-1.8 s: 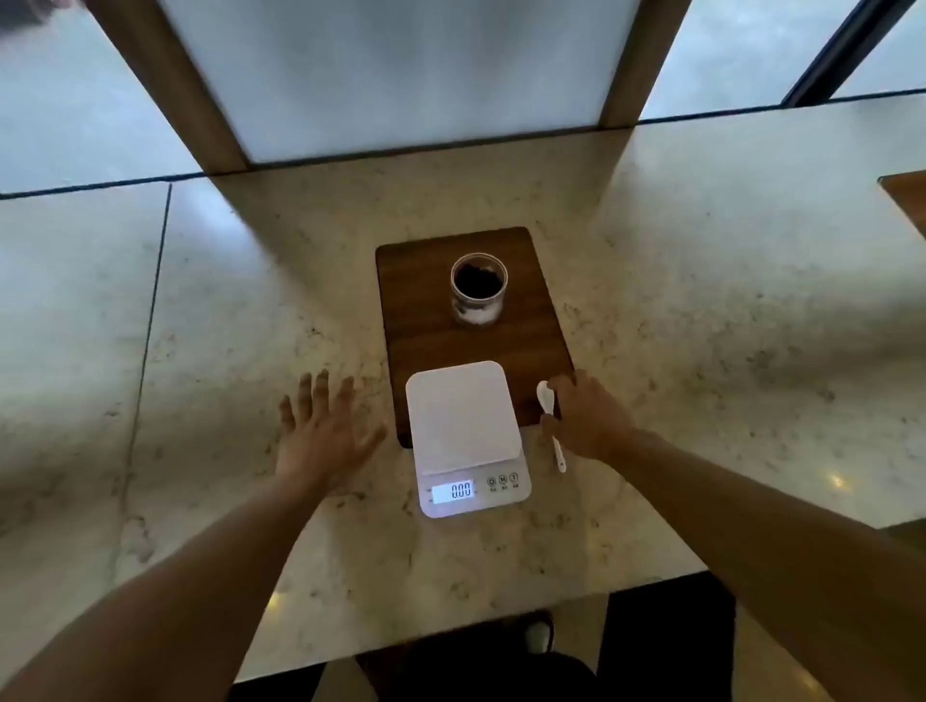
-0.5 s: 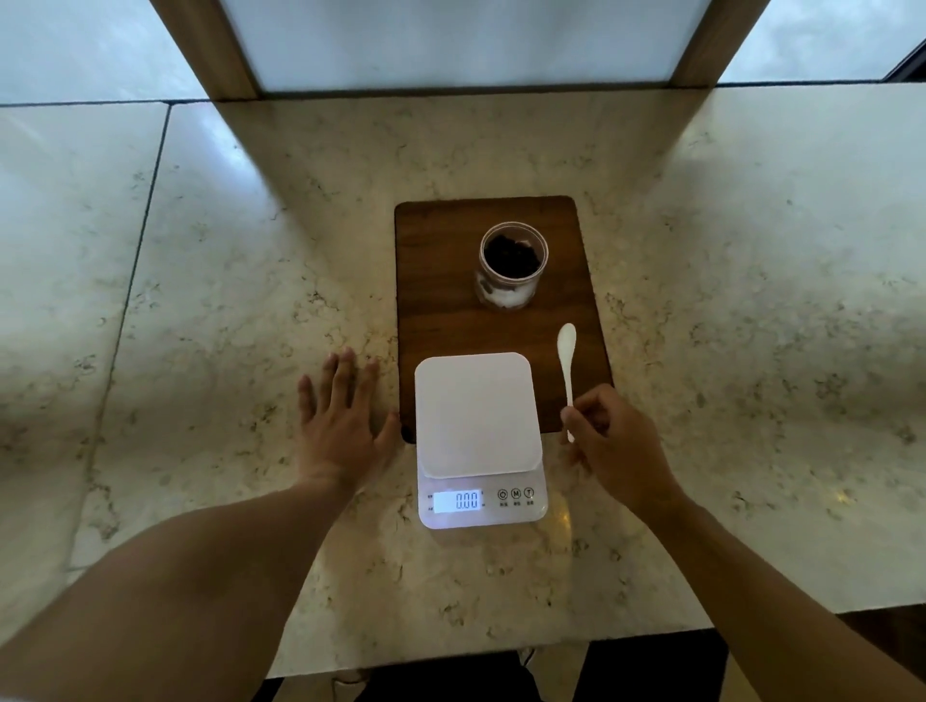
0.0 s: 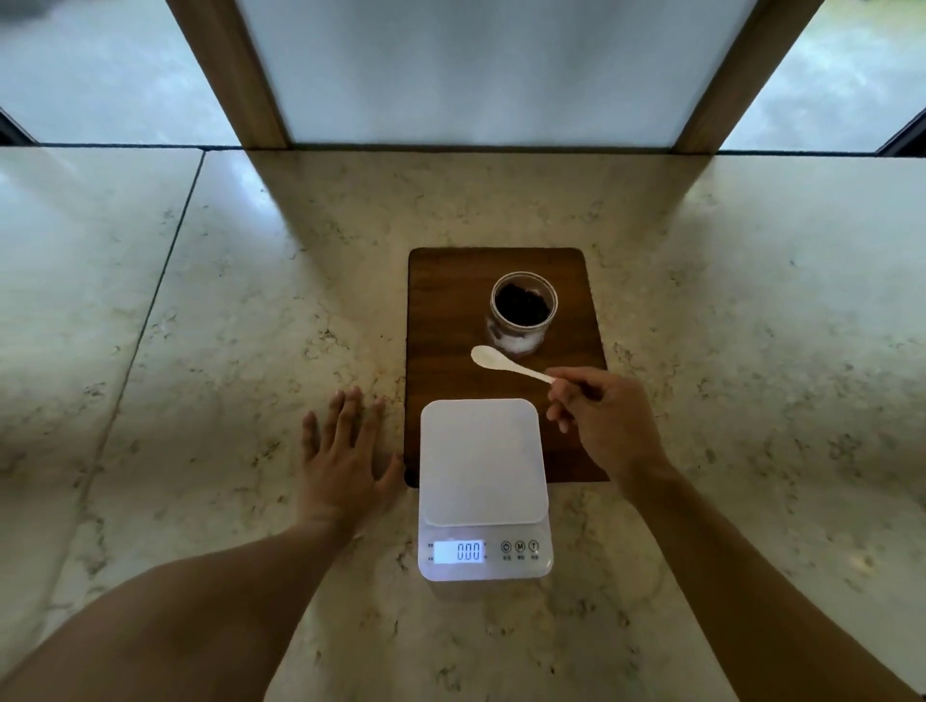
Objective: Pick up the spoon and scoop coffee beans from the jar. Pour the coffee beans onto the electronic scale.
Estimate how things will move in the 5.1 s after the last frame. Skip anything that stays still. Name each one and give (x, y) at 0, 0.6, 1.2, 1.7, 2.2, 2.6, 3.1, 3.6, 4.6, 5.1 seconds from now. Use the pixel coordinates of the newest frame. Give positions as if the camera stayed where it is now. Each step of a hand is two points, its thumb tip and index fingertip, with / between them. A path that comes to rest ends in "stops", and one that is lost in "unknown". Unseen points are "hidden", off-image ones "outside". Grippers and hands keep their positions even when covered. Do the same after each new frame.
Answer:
white plastic spoon: (521, 369) (561, 292) (548, 300) (544, 310) (546, 307) (544, 309) (547, 309) (550, 308) (541, 349) (528, 451)
spoonful of coffee beans: hidden hidden hidden hidden hidden hidden hidden (519, 299) (507, 334) (491, 440)
right hand: (559, 379)/(546, 375) (581, 298)/(579, 295) (586, 299)/(586, 297) (572, 299)/(578, 314) (572, 299)/(577, 313) (574, 309)/(569, 325) (579, 312)/(574, 327) (587, 315)/(579, 328) (580, 356)/(573, 372) (563, 449)/(560, 466)

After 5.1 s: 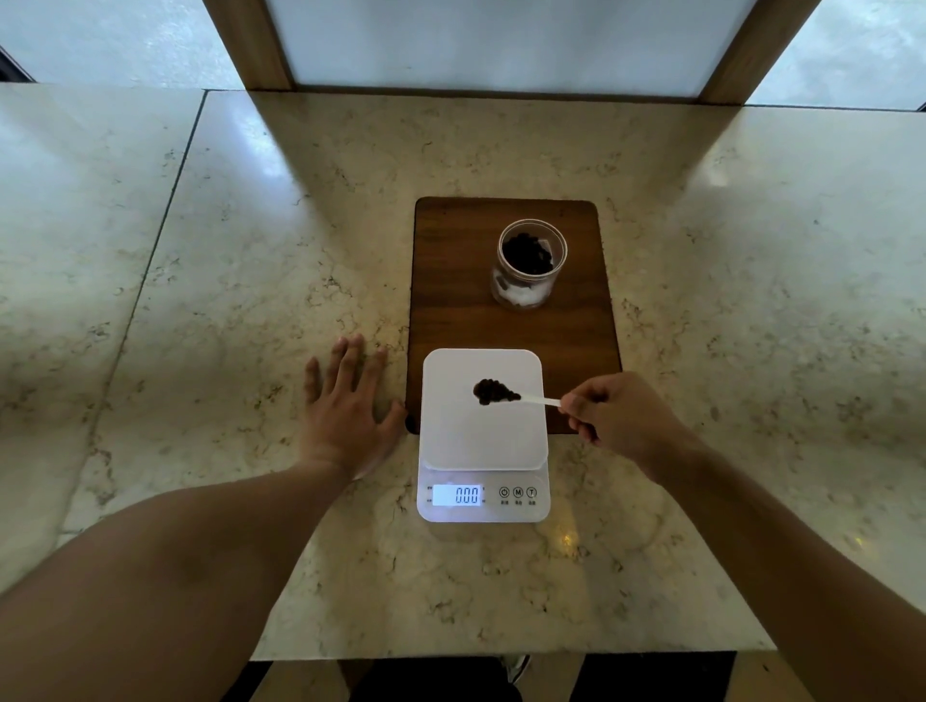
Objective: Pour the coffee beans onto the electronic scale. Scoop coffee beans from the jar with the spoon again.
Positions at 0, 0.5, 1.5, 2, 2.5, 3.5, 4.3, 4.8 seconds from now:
white plastic spoon: (530, 400) (524, 393) (561, 248) (545, 240) (554, 254) stops
spoonful of coffee beans: (493, 391) (485, 403) stops
right hand: (566, 398)/(562, 415) (570, 394)/(563, 402) (583, 256)/(587, 263) (567, 243)/(570, 248) (576, 236)/(584, 245) (579, 249)/(589, 263) (584, 261)/(582, 271) (594, 263)/(588, 272)

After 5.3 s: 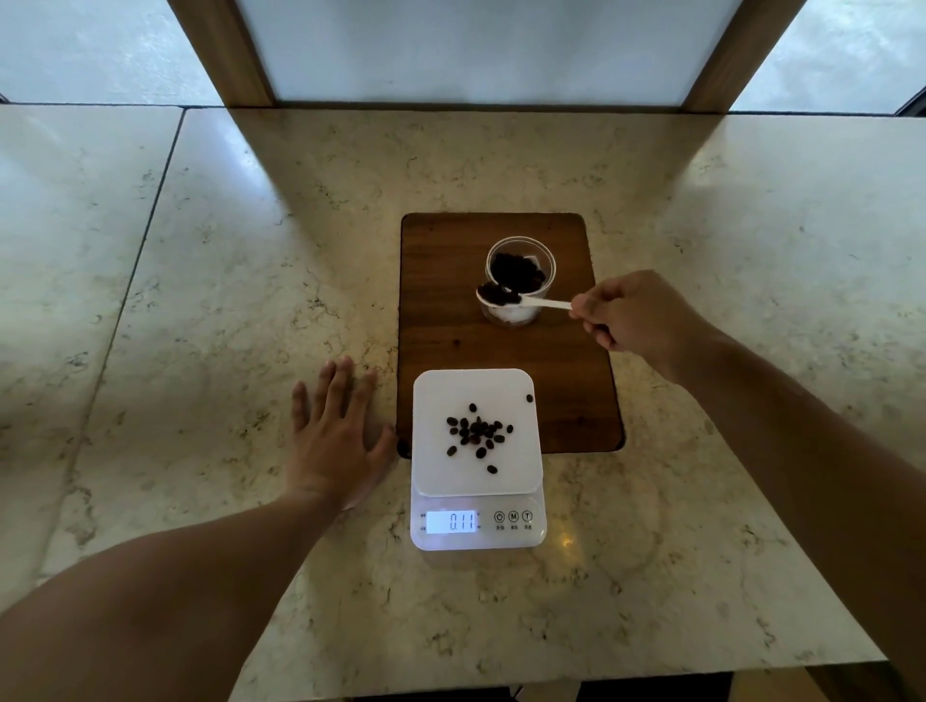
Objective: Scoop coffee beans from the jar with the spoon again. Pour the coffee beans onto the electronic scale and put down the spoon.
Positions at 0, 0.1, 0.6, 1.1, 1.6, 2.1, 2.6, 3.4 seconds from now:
white plastic spoon: (531, 301) (525, 325) (515, 415) (514, 401) (515, 368) (560, 433) (572, 445) (568, 440)
spoonful of coffee beans: (498, 294) (493, 321) (479, 415) (481, 431) hidden hidden hidden hidden
right hand: (579, 298)/(574, 315) (574, 321)/(571, 339) (555, 406)/(554, 422) (564, 402)/(565, 409) (566, 372)/(562, 381) (593, 471)/(581, 474) (582, 486)/(575, 486) (572, 457)/(576, 453)

